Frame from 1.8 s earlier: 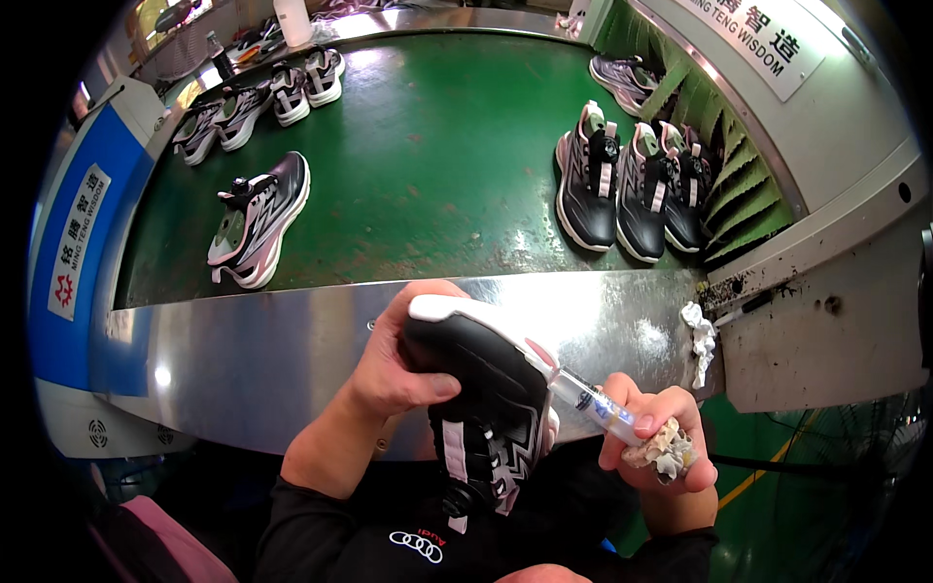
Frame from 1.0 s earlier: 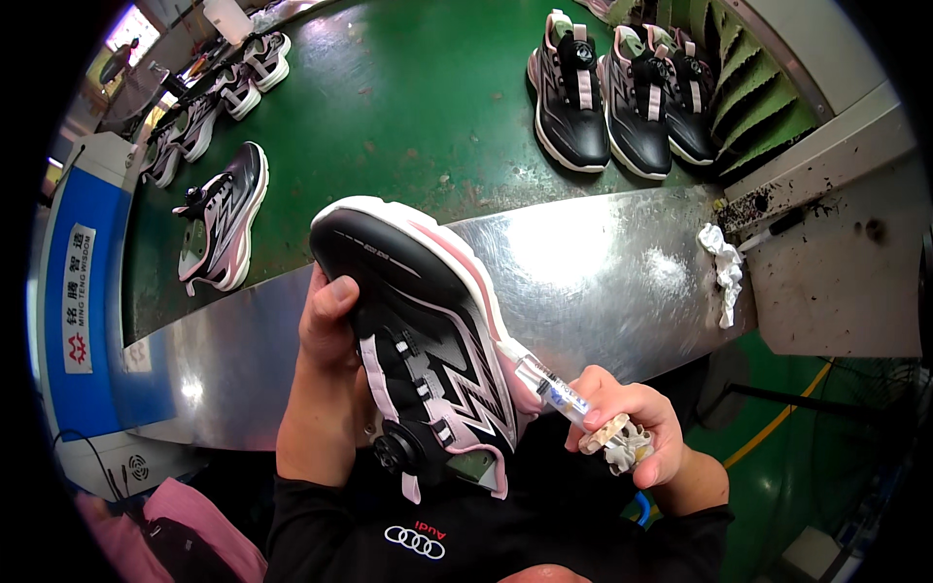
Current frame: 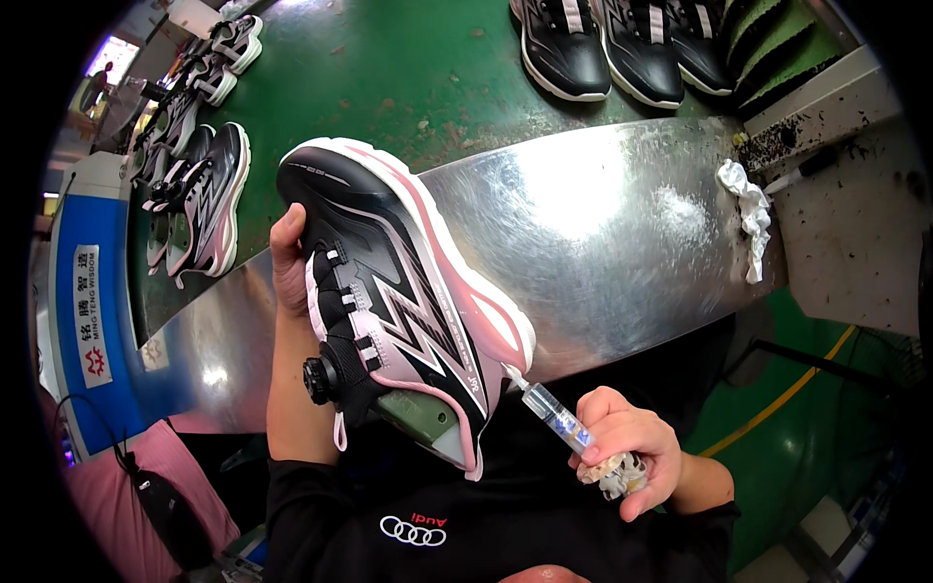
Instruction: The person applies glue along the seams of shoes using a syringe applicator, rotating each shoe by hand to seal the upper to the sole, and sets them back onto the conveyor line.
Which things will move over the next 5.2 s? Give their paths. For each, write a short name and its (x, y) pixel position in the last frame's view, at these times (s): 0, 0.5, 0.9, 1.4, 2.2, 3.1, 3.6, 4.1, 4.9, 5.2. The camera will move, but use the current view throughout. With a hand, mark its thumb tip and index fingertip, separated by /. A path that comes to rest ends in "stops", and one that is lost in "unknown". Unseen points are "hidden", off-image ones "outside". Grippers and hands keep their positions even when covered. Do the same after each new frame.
glue syringe with wrapped plunger: (571, 431) (565, 418) (547, 404) (527, 408) (515, 426) (595, 520) (651, 526) (640, 508) (615, 484) (622, 480)
black and pink sneaker: (401, 303) (381, 311) (354, 324) (359, 337) (378, 363) (440, 343) (476, 316) (489, 311) (491, 282) (496, 276)
left hand: (286, 206)/(341, 175) (276, 221)/(319, 201) (250, 290)/(272, 267) (244, 358)/(266, 338) (315, 447)/(320, 384) (460, 470)/(511, 417) (540, 432)/(576, 358) (557, 406)/(586, 367) (559, 391)/(609, 352) (571, 383)/(616, 344)
right hand: (624, 526)/(582, 458) (599, 513)/(574, 448) (569, 501)/(551, 433) (542, 503)/(526, 434) (525, 517)/(515, 461) outside/(585, 559) outside/(636, 570) outside/(610, 553) (573, 526)/(584, 516) (573, 531)/(590, 517)

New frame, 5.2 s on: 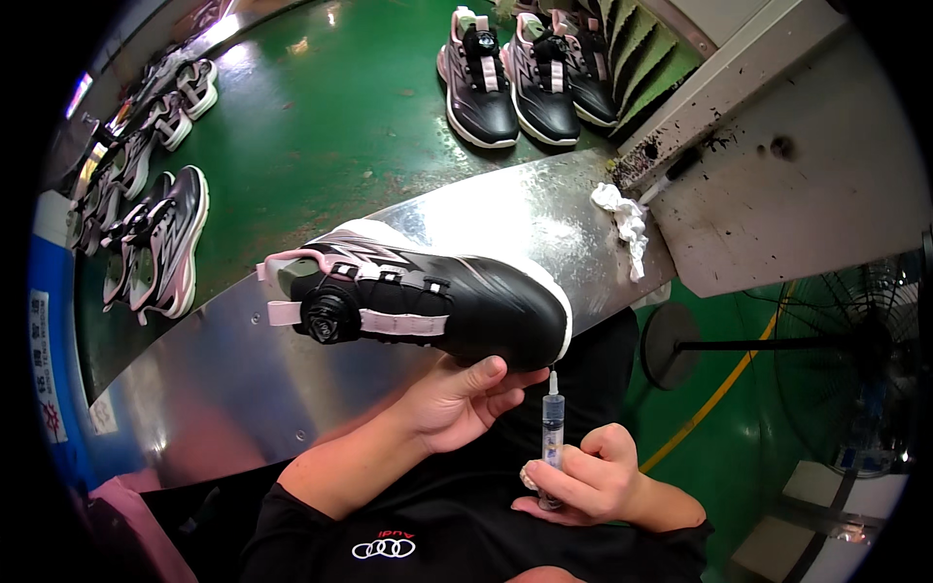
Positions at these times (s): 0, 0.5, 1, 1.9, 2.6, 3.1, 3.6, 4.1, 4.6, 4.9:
glue syringe with wrapped plunger: (553, 440) (560, 341) (522, 270) (525, 259) (535, 267) (580, 299) (526, 319) (478, 335) (465, 336) (473, 325)
black and pink sneaker: (420, 302) (352, 355) (458, 102) stops
black and pink sneaker: (171, 245) (171, 245) (171, 245) hidden hidden (341, 292) (379, 338) (377, 360) (373, 358) (364, 344)
left hand: (489, 360)/(520, 332) (353, 464)/(388, 408) (383, 183)/(395, 179) unknown
right hand: (526, 497)/(535, 473) (527, 383)/(549, 335) (498, 327)/(514, 275) (494, 311)/(512, 260) (509, 306)/(529, 255) (571, 340)/(573, 289) (656, 423)/(549, 333) (666, 392)/(496, 344) (637, 398)/(498, 346) (616, 392)/(506, 338)

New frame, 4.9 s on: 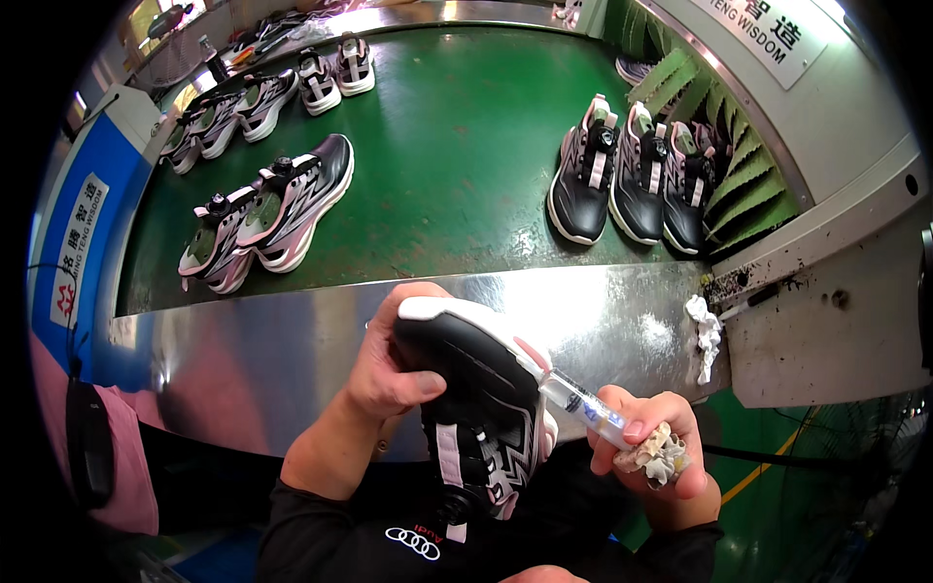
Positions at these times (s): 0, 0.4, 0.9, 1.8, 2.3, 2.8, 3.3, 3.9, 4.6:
glue syringe with wrapped plunger: (602, 418) (593, 421) (578, 442) (570, 487) (566, 483) (555, 471) (534, 471) (537, 475) (554, 507)
black and pink sneaker: (474, 405) (476, 387) (467, 378) (449, 377) (431, 382) (379, 398) (371, 407) (431, 426) (473, 406)
left hand: (439, 389)/(441, 293) (417, 356)/(430, 268) (404, 315)/(439, 265) (374, 273)/(415, 265) (364, 266)/(404, 268) (292, 323)/(314, 314) (261, 391)/(285, 383) (351, 503)/(359, 441) (413, 517)/(452, 465)
right hand: (706, 492)/(627, 434) (670, 497)/(603, 436) (633, 508)/(580, 456) (615, 553)/(579, 507) (600, 549)/(574, 501) (578, 539)/(561, 490) (549, 544)/(537, 490) (542, 548)/(541, 499) (567, 580)/(559, 530)

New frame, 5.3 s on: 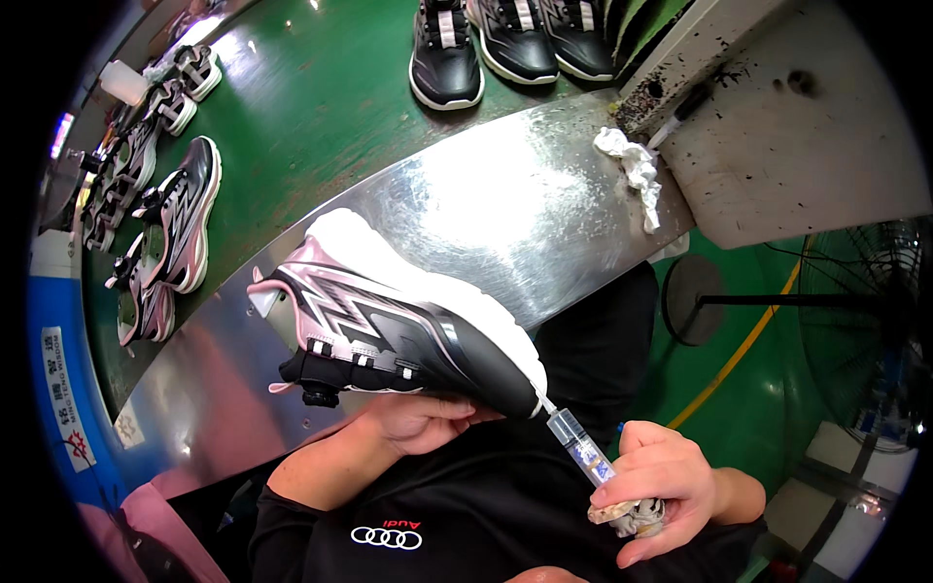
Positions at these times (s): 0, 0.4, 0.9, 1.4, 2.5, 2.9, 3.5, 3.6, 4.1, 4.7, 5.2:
glue syringe with wrapped plunger: (590, 459) (595, 446) (572, 435) (560, 428) (548, 314) (579, 270) (606, 225) (608, 233) (602, 239) (627, 262) (573, 201)
black and pink sneaker: (397, 324) (419, 309) (418, 294) (397, 280) (358, 53) stops
black and pink sneaker: (182, 216) (182, 216) (182, 216) (182, 216) (182, 216) (182, 216) (200, 224) (209, 258) (302, 308) (370, 252) (356, 297)
left hand: (458, 411)/(490, 370) (487, 381)/(497, 304) (491, 355)/(512, 315) (481, 343)/(515, 303) (349, 170)/(369, 166) (173, 302)/(165, 299) (184, 261)/(162, 230) (186, 308)/(161, 270) (225, 344)/(207, 291) (332, 175)/(313, 156) (337, 237)/(293, 154)
right hand: (608, 566)/(592, 502) (588, 544)/(586, 492) (544, 497)/(554, 468) (537, 472)/(538, 455) (536, 396)/(544, 319) (580, 298)/(570, 285) (620, 259)/(618, 255) (622, 268)/(621, 264) (603, 270)/(598, 258) (618, 298)/(604, 239) (565, 227)/(566, 186)

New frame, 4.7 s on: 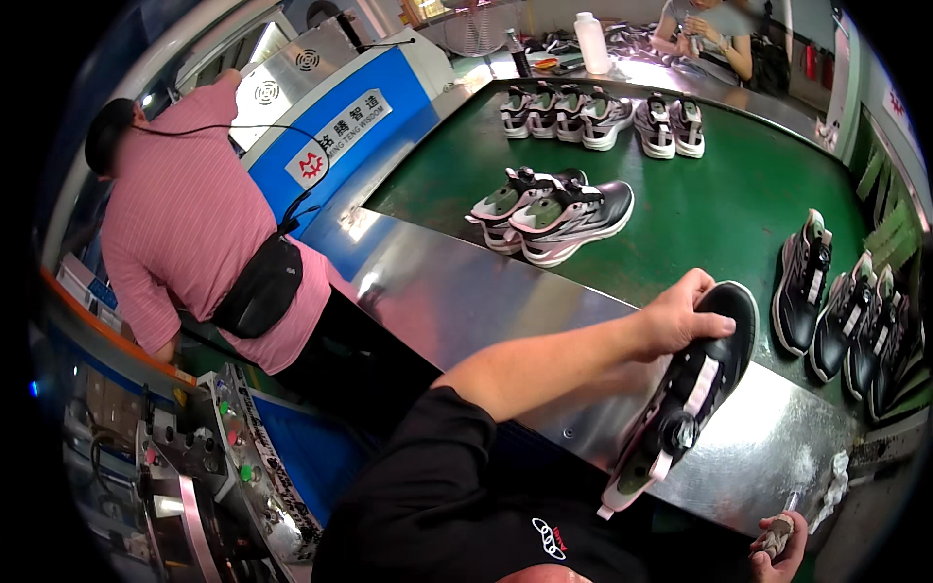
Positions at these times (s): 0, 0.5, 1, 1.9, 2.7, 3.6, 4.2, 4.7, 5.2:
glue syringe with wrapped plunger: (776, 536) (782, 474) (782, 444) (779, 453) (771, 451) (778, 465) (770, 462) (769, 480) (770, 518)
black and pink sneaker: (688, 391) (696, 415) (698, 416) (694, 403) (690, 405) (673, 410) (676, 401) (687, 398) (688, 411)
left hand: (722, 328)/(712, 298) (734, 384)/(745, 311) (742, 388)/(752, 317) (734, 378)/(736, 302) (724, 380)/(730, 309) (701, 388)/(704, 317) (683, 365)/(693, 299) (688, 301)/(718, 311) (683, 334)/(715, 329)
right hand: (750, 553)/(780, 512) (763, 486)/(788, 461) (765, 453)/(788, 428) (760, 461)/(785, 436) (752, 457)/(777, 435) (757, 470)/(783, 445) (747, 467)/(777, 451) (737, 490)/(771, 472) (747, 537)/(774, 509)

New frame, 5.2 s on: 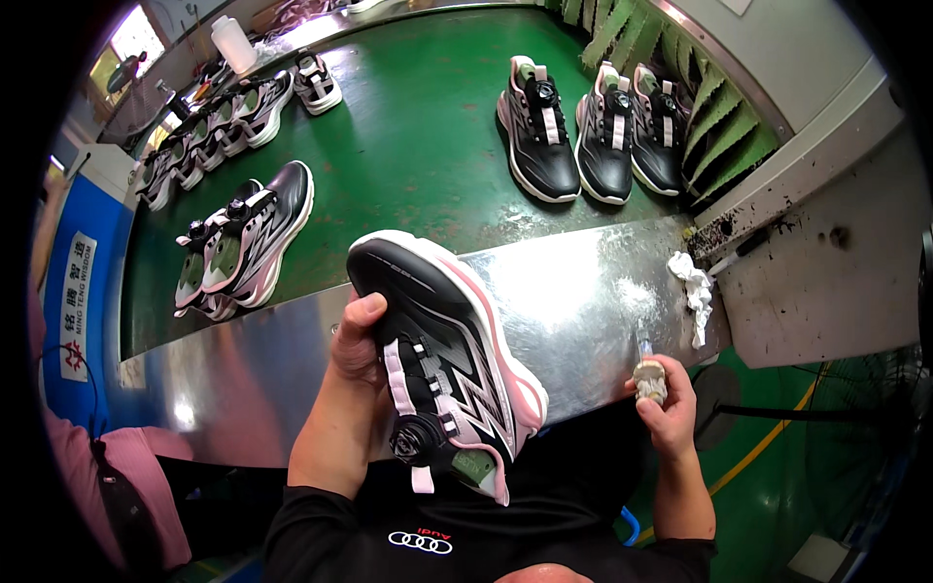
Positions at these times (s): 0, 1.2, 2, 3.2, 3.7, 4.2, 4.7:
glue syringe with wrapped plunger: (647, 369) (564, 405) (556, 403) (544, 436) (545, 464) (552, 473) (554, 470)
black and pink sneaker: (449, 361) (452, 413) (437, 404) (426, 367) (424, 367) (422, 370) (400, 380)
left hand: (377, 299)/(424, 257) (432, 410)/(420, 304) (404, 389)/(401, 289) (336, 295)/(392, 265) (340, 276)/(387, 260) (341, 267)/(382, 259) (320, 280)/(353, 271)
right hand: (636, 403)/(645, 357) (751, 480)/(591, 408) (706, 473)/(581, 407) (601, 519)/(548, 454) (597, 548)/(556, 487) (596, 554)/(561, 496) (588, 548)/(560, 491)

